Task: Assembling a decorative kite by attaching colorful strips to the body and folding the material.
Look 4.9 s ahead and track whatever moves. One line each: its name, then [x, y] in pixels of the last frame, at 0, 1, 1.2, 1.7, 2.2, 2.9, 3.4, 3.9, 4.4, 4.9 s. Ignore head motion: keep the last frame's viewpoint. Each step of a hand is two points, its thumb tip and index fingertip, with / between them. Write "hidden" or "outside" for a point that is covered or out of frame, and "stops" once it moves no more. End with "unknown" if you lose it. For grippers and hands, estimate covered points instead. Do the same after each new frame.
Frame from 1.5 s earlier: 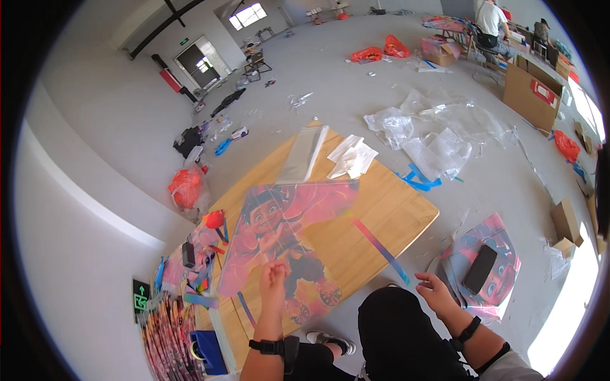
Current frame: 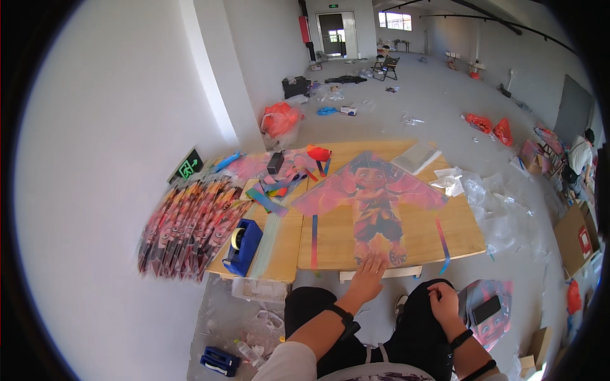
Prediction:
left hand: [379, 285]/[383, 261] [278, 224]/[277, 215] [282, 223]/[279, 216] [270, 212]/[270, 208] [270, 206]/[267, 207] [266, 201]/[264, 202] stops

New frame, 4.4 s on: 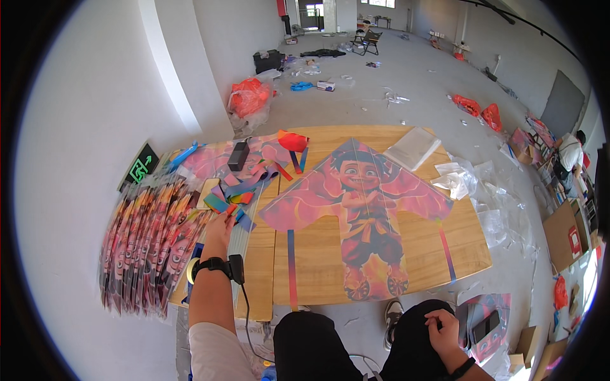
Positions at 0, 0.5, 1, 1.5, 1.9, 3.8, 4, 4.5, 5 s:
long rainbow ribbon: [227, 207] [227, 206] [226, 208] [225, 207] [224, 207] [226, 209] [228, 209] [231, 208] [204, 190]
long rainbow ribbon: hidden hidden hidden hidden hidden hidden hidden [231, 208] [204, 190]
left hand: [224, 211]/[228, 210] [228, 208]/[229, 208] [238, 216]/[235, 213] [240, 220]/[241, 218] [238, 221]/[240, 218] [244, 229]/[242, 225] [247, 229]/[243, 224] [234, 208]/[232, 203] [175, 144]/[180, 139]

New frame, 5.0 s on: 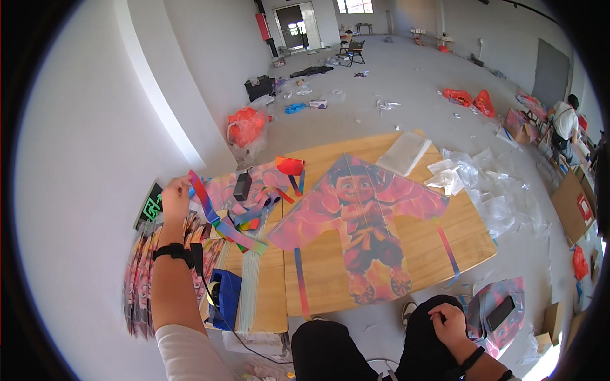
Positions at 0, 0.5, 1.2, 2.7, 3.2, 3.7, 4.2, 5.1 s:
long rainbow ribbon: [215, 221] [205, 203] [222, 232] [216, 223] [183, 185] [143, 180] outside [412, 362]
long rainbow ribbon: [215, 221] [205, 203] [222, 232] [216, 223] [183, 185] [143, 180] outside outside
left hand: [184, 183]/[187, 177] [145, 140]/[143, 132] [178, 235]/[182, 232] [179, 210]/[180, 198] [130, 137]/[127, 120] [63, 74]/[69, 56] [103, 260]/[103, 307] [362, 362]/[357, 355]
right hand: [437, 314]/[433, 315] [436, 313]/[433, 314] [443, 314]/[439, 315] [449, 307]/[444, 307] [437, 312]/[433, 312] [440, 312]/[436, 310] [436, 289]/[433, 277] [449, 311]/[444, 310]

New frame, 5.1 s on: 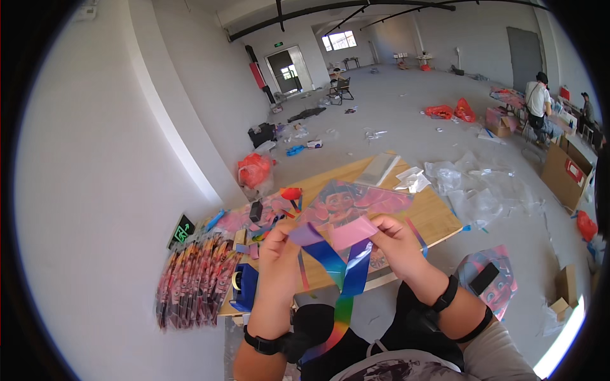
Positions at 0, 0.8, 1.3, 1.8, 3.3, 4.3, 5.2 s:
long rainbow ribbon: [356, 271] [424, 260] [415, 236] [448, 223] [327, 264] [328, 275] [390, 289]
long rainbow ribbon: [333, 267] [239, 352] outside [341, 377] [320, 306] [291, 244] [227, 234]
left hand: [305, 237]/[303, 235] [113, 339]/[121, 339] [119, 348]/[142, 370] outside [292, 237]/[289, 236] [291, 235]/[290, 228] [203, 229]/[195, 226]
right hand: [368, 232]/[363, 231] [460, 143]/[452, 139] [406, 131]/[399, 131] [434, 130]/[434, 132] [314, 256]/[325, 221] [331, 270]/[332, 267] [410, 291]/[413, 286]

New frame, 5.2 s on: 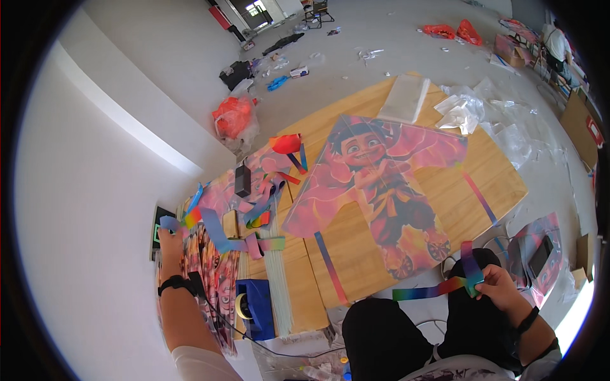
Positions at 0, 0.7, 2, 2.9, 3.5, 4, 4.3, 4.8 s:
long rainbow ribbon: [453, 284] [466, 283] [446, 356] [458, 352] [462, 351] [447, 361] [437, 358] [436, 366]
long rainbow ribbon: [212, 227] [239, 243] stops
left hand: [180, 228]/[171, 226] [217, 248]/[219, 251] [438, 350]/[435, 325] [441, 334]/[446, 321] [419, 351]/[430, 341] [419, 354]/[447, 333] [420, 348]/[416, 320] [433, 344]/[412, 329]
right hand: [478, 287]/[482, 280] [476, 289]/[480, 282] [455, 374]/[456, 369] [477, 363]/[483, 354] [476, 362]/[480, 354] [460, 371]/[469, 365] [460, 370]/[469, 361] [433, 367]/[435, 344]

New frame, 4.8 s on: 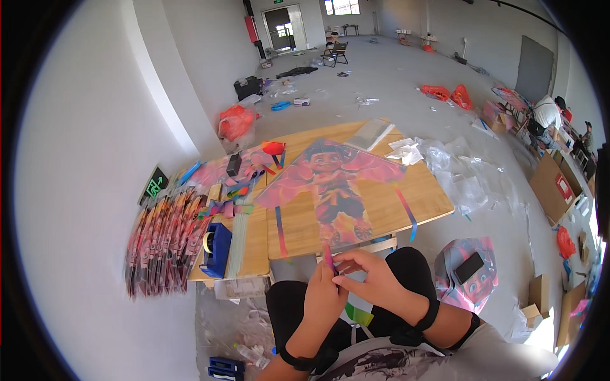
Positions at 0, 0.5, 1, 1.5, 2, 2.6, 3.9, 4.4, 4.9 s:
long rainbow ribbon: [343, 291] [353, 267] [346, 259] [346, 274] [356, 289] [368, 301] [371, 307] [364, 309] [364, 310]
left hand: [343, 277]/[324, 245] [352, 270]/[331, 237] [355, 268]/[347, 249] [342, 261]/[337, 258] [346, 264]/[343, 260] [237, 263]/[231, 258] [186, 249]/[198, 264] [204, 276]/[208, 282] [210, 276]/[208, 278]
right hand: [338, 281]/[340, 260] [353, 245]/[355, 246] [348, 231]/[345, 228] [351, 264]/[352, 255] [356, 269]/[361, 265] [384, 271]/[387, 267] [388, 289]/[391, 284] [381, 289]/[383, 283] [380, 290]/[383, 284]

